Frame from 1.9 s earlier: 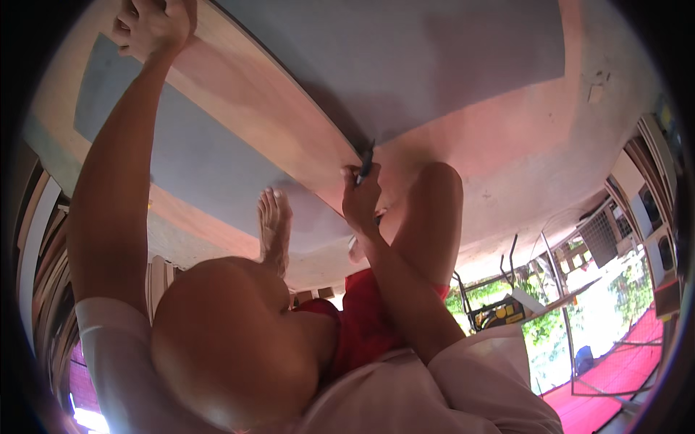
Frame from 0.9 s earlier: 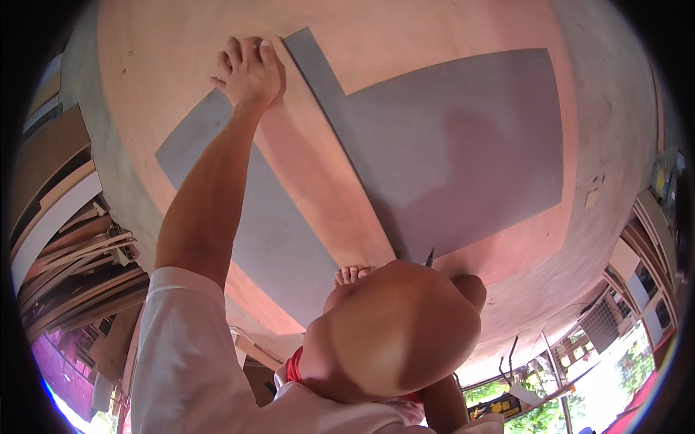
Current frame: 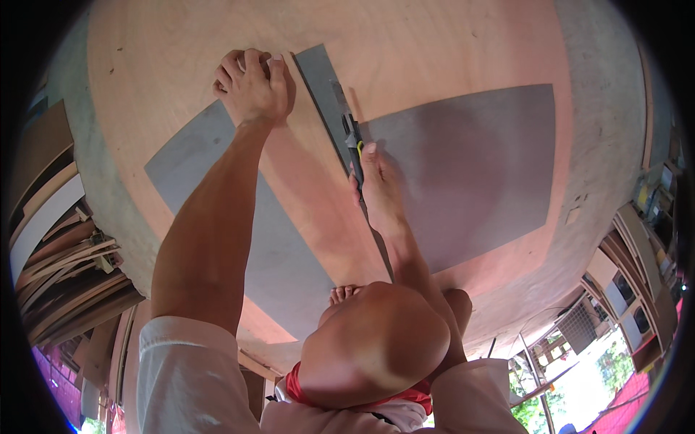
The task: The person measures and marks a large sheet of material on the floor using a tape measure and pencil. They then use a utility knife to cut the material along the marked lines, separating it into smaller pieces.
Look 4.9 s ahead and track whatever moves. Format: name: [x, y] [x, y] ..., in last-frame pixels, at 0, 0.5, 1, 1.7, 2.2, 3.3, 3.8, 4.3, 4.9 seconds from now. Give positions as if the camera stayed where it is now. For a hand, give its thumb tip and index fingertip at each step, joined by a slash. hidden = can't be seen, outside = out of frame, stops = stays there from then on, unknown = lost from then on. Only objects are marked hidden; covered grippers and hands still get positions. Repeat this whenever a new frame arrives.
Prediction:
utility knife: [354, 146] [356, 138] [348, 133] [312, 78] [309, 70] [299, 62] [355, 182] [408, 305] [301, 68]
plywood plank: [313, 184] [314, 186] [315, 188] [314, 185] [319, 181] [315, 193] [310, 197] [305, 200] [313, 189]
right hand: [370, 142]/[354, 168] [360, 136]/[353, 144] [357, 143]/[347, 134] [314, 98]/[326, 93] [319, 91]/[329, 86] [308, 102]/[311, 83] [362, 210]/[364, 198] [410, 318]/[415, 307] [304, 90]/[322, 86]

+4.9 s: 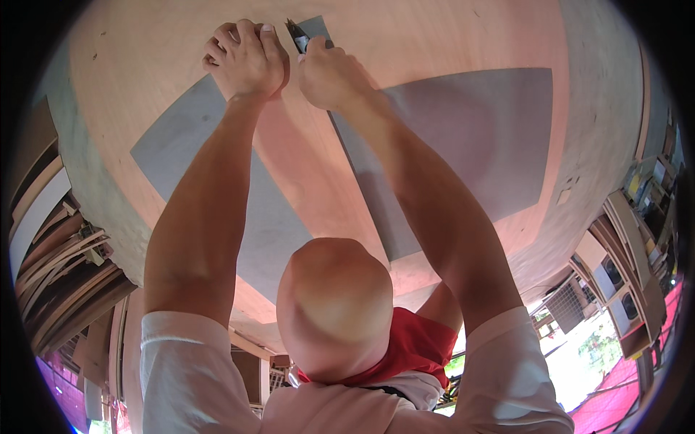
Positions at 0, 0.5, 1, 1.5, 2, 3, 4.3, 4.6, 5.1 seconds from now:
utility knife: [300, 39] [296, 37] [395, 266] [381, 168] [299, 40] [400, 284] [424, 264] stops
plywood plank: [309, 163] [308, 164] [288, 169] [306, 160] [307, 157] [296, 168] [310, 156] stops
gray laminate sheet with narrow tab: [462, 152] [462, 152] [462, 152] [462, 152] [462, 152] [462, 152] [504, 193] [527, 234] [524, 218]
left hand: [269, 30]/[253, 28] [267, 31]/[245, 26] [239, 18]/[213, 10] [266, 33]/[248, 33] [265, 32]/[252, 31] [257, 17]/[221, 14] [272, 27]/[249, 27] stops
right hand: [303, 61]/[321, 57] [303, 67]/[309, 54] [396, 279]/[396, 272] [378, 188]/[383, 174] [308, 57]/[324, 55] [396, 297]/[400, 289] [591, 218]/[594, 215] [600, 312]/[608, 298] [603, 304]/[612, 289]

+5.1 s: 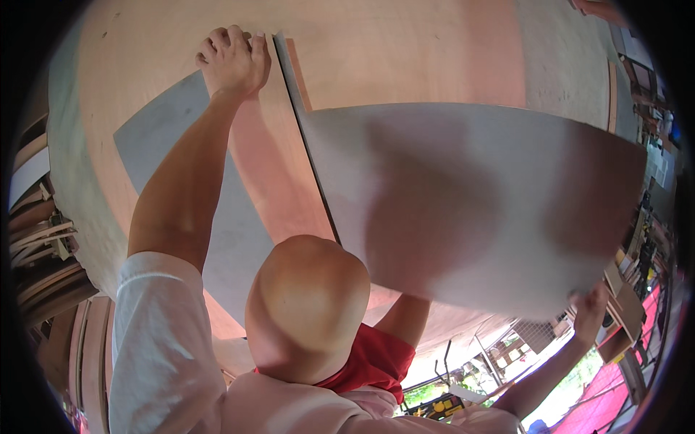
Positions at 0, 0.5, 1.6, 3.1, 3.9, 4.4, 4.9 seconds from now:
plywood plank: [271, 157] [270, 158] [286, 212] [298, 226] [380, 177] [385, 189] [374, 244]
gray laminate sheet with narrow tab: [472, 201] [482, 201] [435, 176] [497, 192] stops
long notched gray laminate sheet: [226, 222] [226, 222] [226, 222] [226, 222] [245, 225] [256, 267] [269, 270]
left hand: [259, 35]/[239, 34] [255, 38]/[236, 36] [272, 66]/[246, 49] [296, 302]/[268, 299] [234, 293]/[217, 305] [194, 319]/[198, 316] [178, 364]/[167, 350]
right hand: [572, 293]/[579, 278] [582, 281]/[587, 274] [376, 198]/[409, 174] [315, 265]/[341, 239] [415, 212]/[397, 200] [414, 197]/[398, 183] [387, 244]/[384, 224]

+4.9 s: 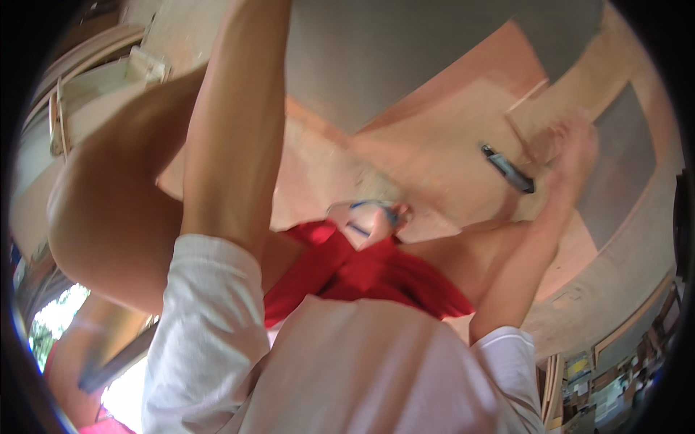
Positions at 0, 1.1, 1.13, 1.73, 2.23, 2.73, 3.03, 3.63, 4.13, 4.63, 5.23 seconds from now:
plywood plank: [576, 92] [550, 139] [550, 139] [550, 139] [550, 139] [550, 139] [550, 139] [534, 120] [648, 236] [627, 307] [568, 25]
long notched gray laminate sheet: [391, 43] [540, 8] [542, 11] [539, 23] [526, 42] [508, 29] [522, 30] [580, 26] hidden [525, 31] [470, 3]
right hand: [579, 108]/[568, 106] [525, 57]/[524, 47] [522, 59]/[521, 49] [513, 61]/[510, 47] [441, 60]/[432, 54] [507, 133]/[511, 139] [567, 184]/[557, 179] [511, 90]/[560, 126] [595, 272]/[628, 271] [567, 332]/[584, 315] [477, 122]/[534, 111]

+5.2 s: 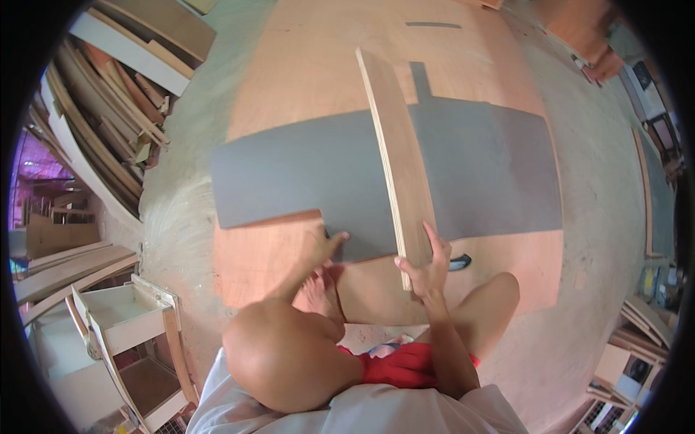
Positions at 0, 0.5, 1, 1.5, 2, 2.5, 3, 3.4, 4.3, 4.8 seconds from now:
plywood plank: [400, 163] [379, 172] [362, 180] [352, 181] [345, 185] [343, 183] [343, 183] [341, 184] stops
long notched gray laminate sheet: [353, 179] [338, 180] [403, 172] stops
left hand: [344, 236]/[329, 235] [337, 246]/[320, 243] [328, 198]/[312, 181] [330, 187]/[318, 164] [321, 183]/[312, 162] [318, 182]/[310, 163] [316, 185]/[308, 165] [315, 183]/[309, 164] stops
right hand: [399, 262]/[426, 224] [386, 273]/[409, 235] [353, 273]/[373, 242] [336, 271]/[358, 242] [331, 271]/[352, 241] [327, 267]/[351, 239] [329, 271]/[351, 242] [325, 268]/[349, 240] [345, 286]/[345, 260] [357, 284]/[351, 263]

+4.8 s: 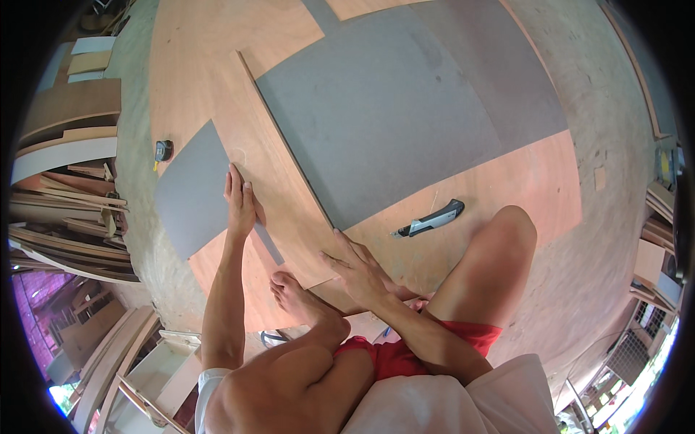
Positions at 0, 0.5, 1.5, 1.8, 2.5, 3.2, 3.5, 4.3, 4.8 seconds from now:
utility knife: [431, 220] [431, 220] [431, 220] [431, 220] [431, 220] [431, 220] [431, 220] [431, 220] [414, 215]
plywood plank: [271, 176] [274, 175] [284, 184] [283, 186] [284, 186] [284, 190] [281, 178] [268, 172] [268, 172]
left hand: [246, 183]/[233, 164] [245, 180]/[234, 161] [286, 128]/[243, 108] [285, 126]/[242, 108] [286, 124]/[243, 107] [286, 127]/[243, 108] [286, 129]/[244, 109] [259, 206]/[240, 190] [342, 334]/[349, 321]
right hand: [340, 272]/[321, 254] [339, 270]/[322, 252] [346, 270]/[326, 256] [348, 270]/[328, 256] [349, 269]/[328, 254] [350, 270]/[332, 255] [342, 275]/[333, 256] [368, 261]/[354, 242] [433, 217]/[429, 201]

